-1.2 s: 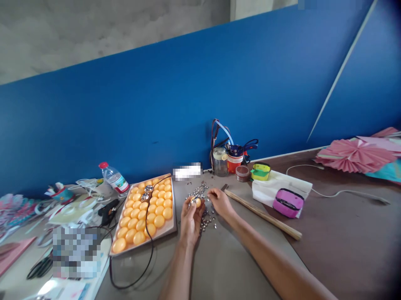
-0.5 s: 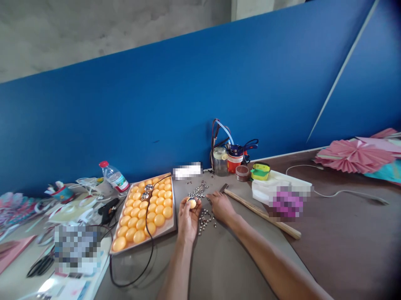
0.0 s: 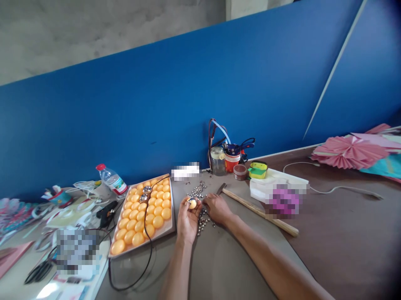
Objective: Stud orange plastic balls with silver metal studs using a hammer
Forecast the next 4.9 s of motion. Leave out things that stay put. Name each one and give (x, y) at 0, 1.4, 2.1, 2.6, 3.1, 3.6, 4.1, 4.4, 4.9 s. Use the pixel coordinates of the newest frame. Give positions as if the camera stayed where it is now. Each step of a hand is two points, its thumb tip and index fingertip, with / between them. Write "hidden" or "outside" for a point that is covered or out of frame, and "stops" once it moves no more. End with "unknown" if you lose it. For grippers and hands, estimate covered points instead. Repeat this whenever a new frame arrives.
left hand: (189, 202)/(189, 198) (194, 204)/(190, 198) (198, 204)/(193, 197) (199, 206)/(193, 198) (199, 206)/(193, 198) (193, 202)/(191, 198) (190, 202)/(189, 199) stops
right hand: (207, 204)/(204, 204) (200, 201)/(200, 200) (199, 203)/(199, 203) (200, 204)/(200, 204) (199, 205)/(201, 204) (208, 194)/(206, 194) (211, 198)/(205, 195) (212, 199)/(208, 200) (203, 194)/(203, 195)

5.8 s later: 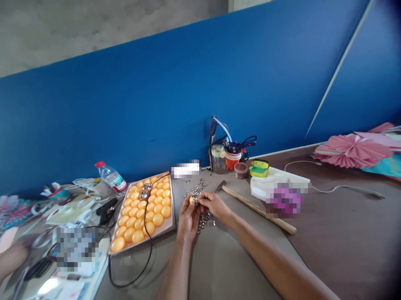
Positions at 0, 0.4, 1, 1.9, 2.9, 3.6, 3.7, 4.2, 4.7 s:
right hand: (199, 201)/(198, 202) (199, 201)/(200, 202) (201, 196)/(203, 197) (219, 205)/(213, 206) (202, 196)/(204, 197) (200, 201)/(200, 201) stops

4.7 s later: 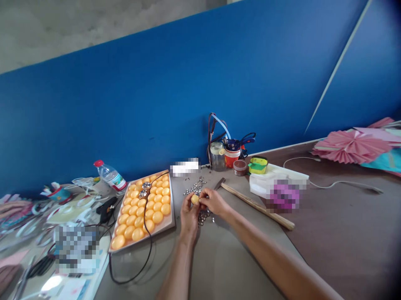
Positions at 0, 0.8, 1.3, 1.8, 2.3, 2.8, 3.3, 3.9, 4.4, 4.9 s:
orange ball with silver studs: (195, 199) (189, 197) (186, 199) (184, 200) (180, 200) (183, 203) (185, 202) (187, 204) (185, 203) (183, 203)
wooden-handled hammer: (256, 205) (256, 207) (232, 211) (213, 220) (209, 220) (217, 222) (216, 223) (223, 225) (212, 231) (223, 222)
right hand: (200, 200)/(201, 199) (225, 188)/(226, 186) (205, 188)/(202, 193) (194, 199)/(188, 201) (193, 200)/(187, 203) (196, 200)/(187, 201) (200, 205)/(192, 204) (201, 199)/(193, 198) (198, 206)/(189, 205) (204, 197)/(198, 197)

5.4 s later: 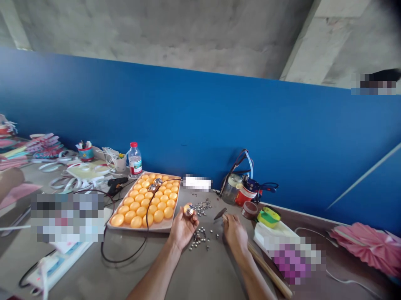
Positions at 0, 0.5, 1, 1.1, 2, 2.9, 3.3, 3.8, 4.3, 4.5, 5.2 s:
pile of silver metal studs: (200, 225) (200, 225) (199, 222) (199, 221) (196, 209) hidden hidden hidden hidden hidden hidden
right hand: (227, 219)/(225, 218) (212, 227)/(213, 214) (193, 240)/(200, 217) (193, 238)/(201, 216) (198, 210)/(204, 199) (187, 214)/(185, 208) (188, 213)/(188, 214) (201, 213)/(200, 208) (198, 218)/(194, 216) (200, 224)/(196, 218) (191, 222)/(191, 208)

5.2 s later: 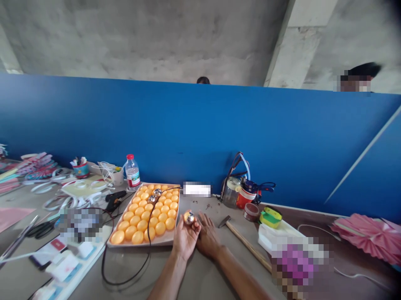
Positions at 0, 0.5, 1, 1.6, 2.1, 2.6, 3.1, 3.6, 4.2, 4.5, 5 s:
orange ball with silver studs: (189, 217) (189, 217) (190, 216) (189, 225) (190, 232) (187, 225) (189, 218) (189, 218) (189, 219) stops
pile of silver metal studs: hidden hidden hidden hidden hidden (205, 226) (201, 233) (197, 243) (199, 247) (200, 250) (203, 248)
left hand: (186, 215)/(190, 213) (185, 215)/(190, 210) (186, 215)/(191, 212) (184, 220)/(192, 220) (186, 220)/(196, 230) (183, 217)/(192, 220) (185, 214)/(191, 214) (188, 215)/(190, 214) (189, 216)/(189, 214) (192, 216)/(192, 215) (192, 216)/(193, 215)
right hand: (195, 232)/(193, 216) (188, 236)/(186, 221) (196, 229)/(192, 224) (189, 227)/(185, 217) (193, 235)/(193, 229) (199, 249)/(193, 239) (197, 237)/(195, 222) (200, 249)/(192, 246) (196, 253)/(189, 247) (205, 246)/(198, 246) (208, 237)/(204, 235)

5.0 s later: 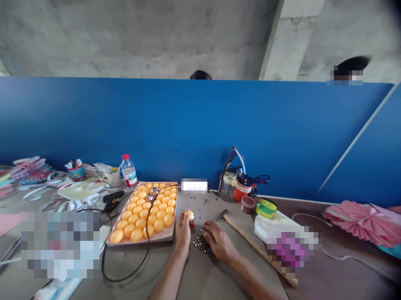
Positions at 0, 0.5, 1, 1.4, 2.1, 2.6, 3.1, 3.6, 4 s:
orange ball with silver studs: (189, 216) (191, 215) (195, 216) (198, 216) (202, 218) (199, 216) (200, 218) (202, 218) (205, 221)
left hand: (189, 212)/(190, 211) (191, 213)/(190, 209) (196, 216)/(194, 209) (197, 218)/(196, 209) (202, 219)/(200, 211) (200, 218)/(197, 210) (201, 219)/(198, 211) (203, 220)/(200, 212) (205, 223)/(203, 214)
right hand: (206, 232)/(202, 229) (210, 235)/(206, 230) (212, 235)/(209, 239) (214, 230)/(211, 231) (216, 226)/(212, 226) (216, 230)/(211, 230) (216, 231)/(213, 235) (218, 223)/(219, 225) (220, 222)/(220, 227)

